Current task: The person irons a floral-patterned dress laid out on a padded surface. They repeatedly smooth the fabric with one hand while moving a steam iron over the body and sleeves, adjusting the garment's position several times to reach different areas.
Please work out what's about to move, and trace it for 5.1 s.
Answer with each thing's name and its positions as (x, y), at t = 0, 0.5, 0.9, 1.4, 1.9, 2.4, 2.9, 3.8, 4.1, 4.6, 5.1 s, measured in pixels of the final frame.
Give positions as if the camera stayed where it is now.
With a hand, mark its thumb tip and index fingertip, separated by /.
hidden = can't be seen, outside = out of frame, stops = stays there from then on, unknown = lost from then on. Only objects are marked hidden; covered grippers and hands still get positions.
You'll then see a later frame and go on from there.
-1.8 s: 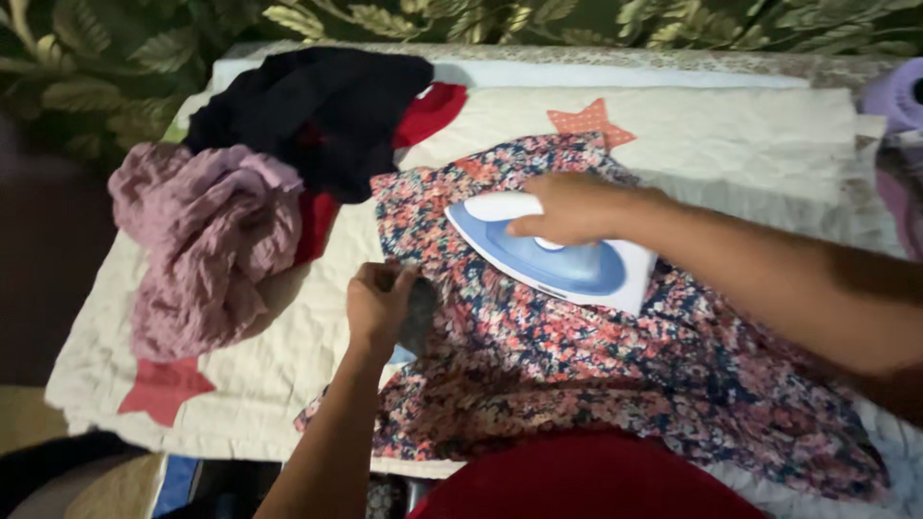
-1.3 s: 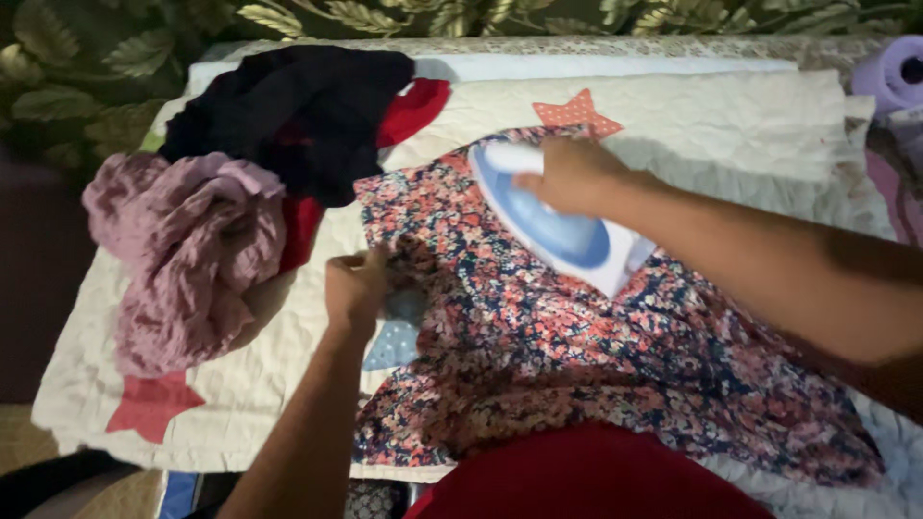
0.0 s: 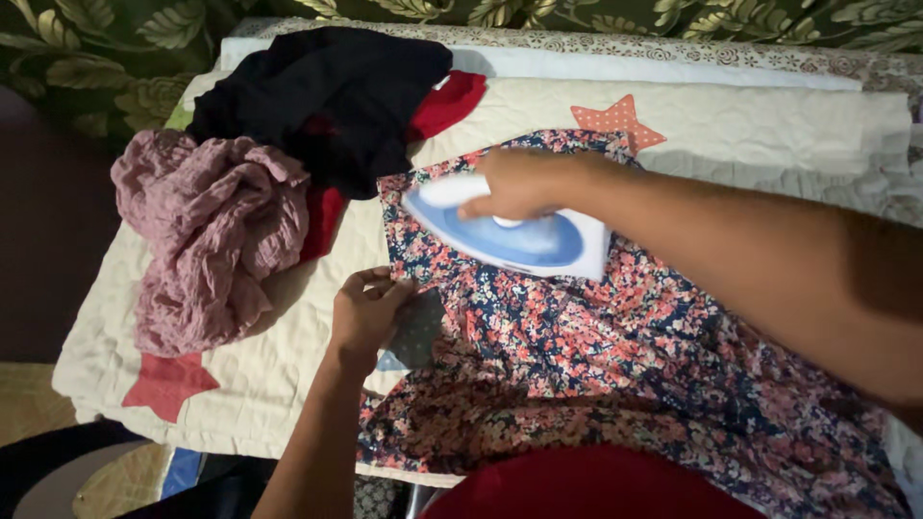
blue and white steam iron: (512, 231) (483, 237) (518, 253) (648, 222) (628, 231) (616, 215) (602, 230) (559, 233) (539, 241) (519, 245) (622, 223)
left hand: (408, 281)/(392, 273) (404, 299)/(385, 288) (406, 296)/(383, 288) (407, 292)/(388, 285) (410, 300)/(402, 295) (408, 299)/(396, 294) (407, 297)/(391, 292) (408, 297)/(390, 288) (406, 297)/(389, 289) (411, 303)/(393, 295) (474, 253)/(459, 232)
right hand: (463, 219)/(481, 196) (430, 225)/(438, 198) (475, 235)/(490, 211) (605, 179)/(643, 187) (591, 190)/(620, 159) (578, 165)/(599, 159) (563, 212)/(584, 195) (519, 216)/(543, 193) (500, 230)/(513, 200) (471, 229)/(504, 207) (573, 173)/(627, 192)

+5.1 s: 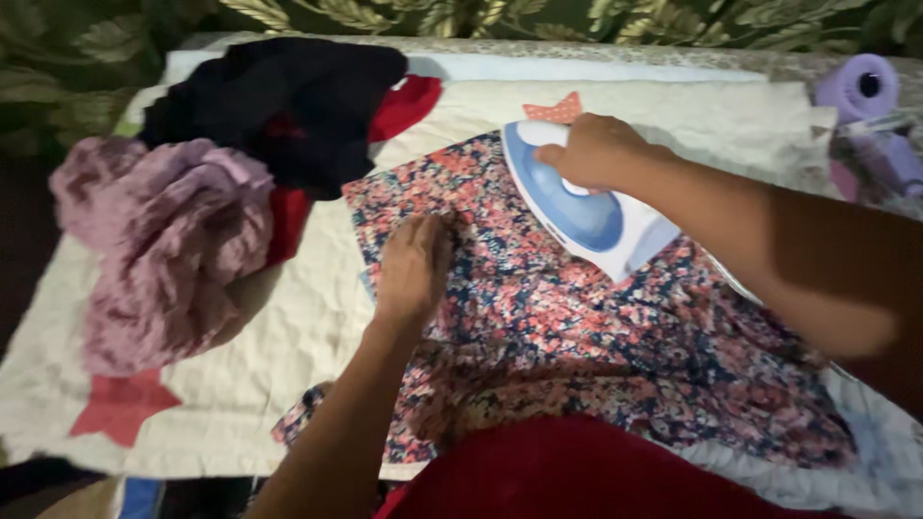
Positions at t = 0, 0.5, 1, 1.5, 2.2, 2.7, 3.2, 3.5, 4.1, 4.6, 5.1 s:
blue and white steam iron: (581, 205) (585, 159) (582, 162) (588, 172) (530, 178) (654, 133) (784, 68) (786, 86) (797, 91) stops
floral-patterned dress: (562, 314) (562, 314) (562, 314) (562, 314) (562, 314) (562, 314) (562, 314) (574, 287) (606, 323) (617, 290) (537, 280)
left hand: (445, 242)/(429, 225) (466, 246)/(426, 202) (464, 242)/(426, 200) (466, 243)/(426, 200) (397, 209)/(378, 189) (496, 234)/(459, 189) (499, 236)/(459, 187) (456, 227)/(416, 190) (577, 290)/(583, 263) (554, 328)/(563, 271) (308, 224)/(336, 207)
right hand: (533, 160)/(584, 177) (557, 116)/(601, 144) (555, 132)/(601, 157) (558, 142)/(587, 155) (500, 175)/(537, 160) (620, 110)/(663, 118) (805, 71)/(826, 53) (773, 121)/(816, 101) (617, 164)/(574, 207) (637, 212)/(616, 202) (748, 86)/(786, 76)

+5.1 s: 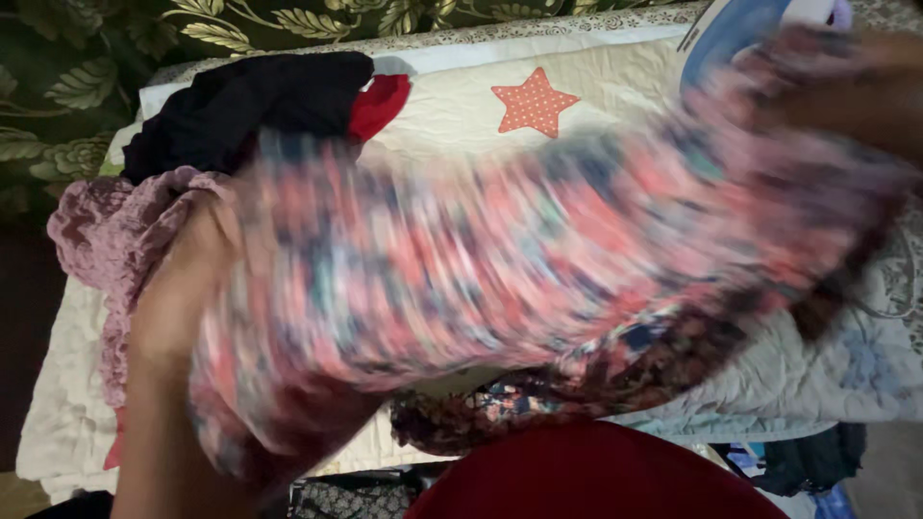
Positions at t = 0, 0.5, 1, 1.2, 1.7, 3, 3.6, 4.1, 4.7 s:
floral-patterned dress: (519, 274) (504, 249) (507, 248) (513, 251) (526, 269) (537, 264) (526, 260) (522, 265) (522, 211)
left hand: (284, 256)/(311, 233) (408, 272)/(404, 313) (409, 256)/(446, 245) (434, 307)/(458, 296) (383, 297)/(396, 281) (379, 179)/(327, 131) (377, 310)/(327, 292) (369, 343)/(348, 337) (479, 213)/(468, 170)
right hand: (695, 54)/(734, 36) (612, 266)/(624, 292) (636, 222)/(613, 228) (645, 265)/(622, 270) (706, 274)/(674, 288) (579, 133)/(599, 92) (656, 258)/(669, 231) (715, 283)/(749, 280) (510, 219)/(516, 166)

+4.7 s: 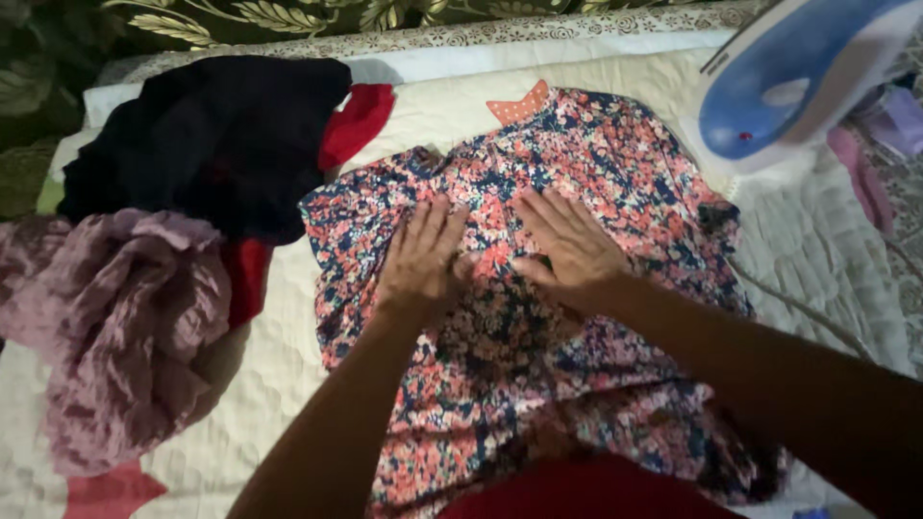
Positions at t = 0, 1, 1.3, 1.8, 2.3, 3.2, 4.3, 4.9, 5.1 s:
blue and white steam iron: (796, 84) (796, 84) (796, 84) (718, 91) (493, 248) (457, 380) (596, 277) (468, 228) (518, 254)
floral-patterned dress: (534, 296) (534, 296) (534, 296) (552, 335) (537, 343) (544, 333) (524, 333) stops
left hand: (476, 251)/(463, 200) (520, 258)/(492, 201) (464, 268)/(422, 221) (361, 291)/(301, 273) (345, 322)/(331, 349) (304, 427)/(310, 430) (443, 318)/(404, 278) (416, 323)/(397, 285) (425, 319)/(399, 283)
right hand: (511, 260)/(518, 197) (547, 224)/(557, 173) (712, 189)/(754, 178) (713, 92)/(720, 80) (455, 224)/(493, 216) (423, 392)/(438, 356) (565, 245)/(577, 228) (423, 197)/(474, 204) (481, 221)/(516, 215)

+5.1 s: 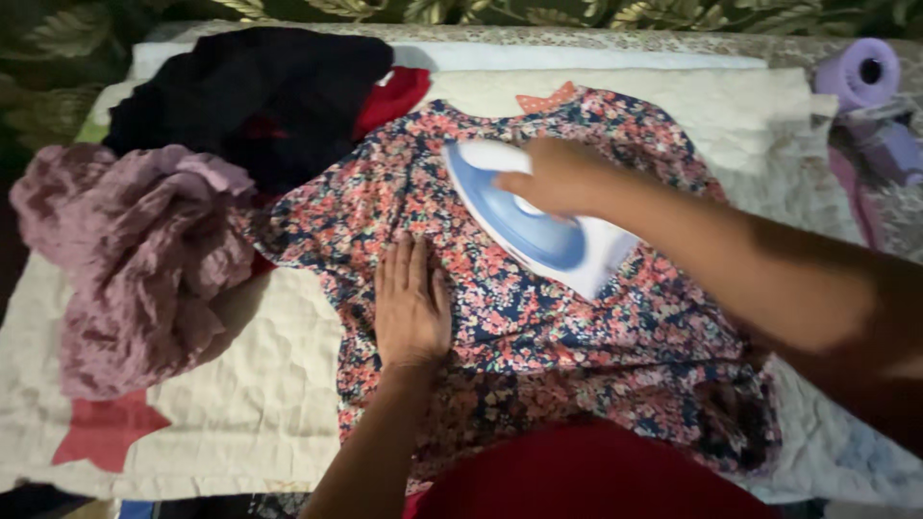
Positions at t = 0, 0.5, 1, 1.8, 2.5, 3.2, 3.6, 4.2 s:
blue and white steam iron: (534, 216) (623, 179) (621, 238) (551, 259) (486, 208) (529, 289) (507, 287) (591, 226)
floral-patterned dress: (534, 288) (534, 288) (534, 288) (534, 288) (534, 288) (532, 263) (549, 283) (537, 279)
left hand: (437, 272)/(416, 236) (443, 273)/(411, 235) (444, 274)/(412, 236) (443, 287)/(409, 245) (402, 318)/(346, 285) (323, 309)/(342, 319) (334, 289)/(348, 317) (376, 260)/(364, 265)
right hand: (502, 184)/(533, 186) (611, 122)/(629, 154) (606, 192)/(627, 222) (525, 228)/(554, 228) (447, 184)/(481, 189) (501, 290)/(502, 270) (471, 271)/(484, 244) (566, 195)/(588, 189)

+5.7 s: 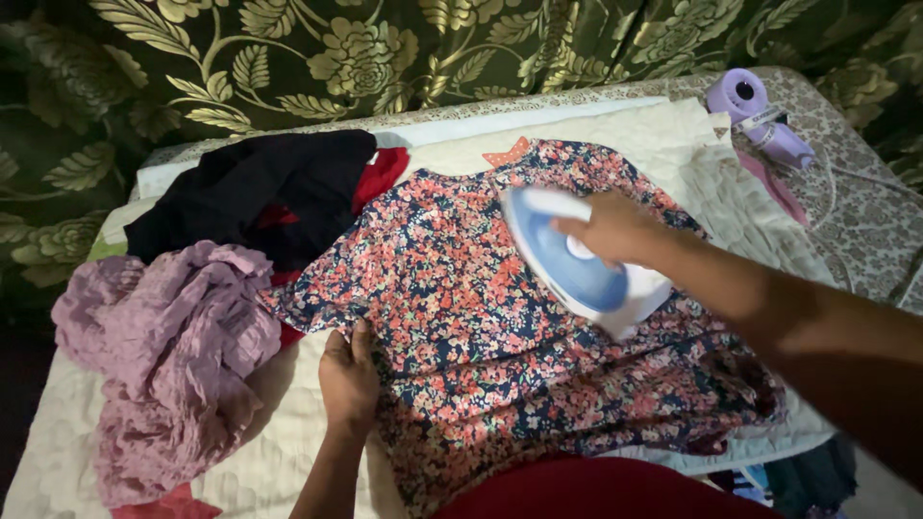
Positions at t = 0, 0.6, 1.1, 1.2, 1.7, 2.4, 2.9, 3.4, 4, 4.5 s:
blue and white steam iron: (580, 257) (560, 277) (496, 316) (507, 298) (600, 189) (664, 141) stops
floral-patterned dress: (526, 324) (542, 323) (531, 319) (530, 322) (528, 314) (493, 310) (502, 298) (498, 292) (476, 303) (480, 302)
left hand: (361, 325)/(365, 346) (376, 342)/(374, 353) (351, 325)/(342, 351) (364, 322)/(353, 350) (346, 323)/(336, 320) (277, 337)/(228, 361) (255, 358)/(217, 350) (247, 380)/(202, 392) (605, 306)/(618, 278) (591, 312)/(588, 301)
right hand: (553, 233)/(574, 238) (535, 265)/(552, 253) (463, 303)/(479, 277) (476, 278)/(491, 260) (566, 155)/(603, 173) (583, 143)/(596, 126) (531, 177)/(542, 166) (501, 192)/(514, 153) (601, 217)/(607, 240) (615, 214)/(615, 189)

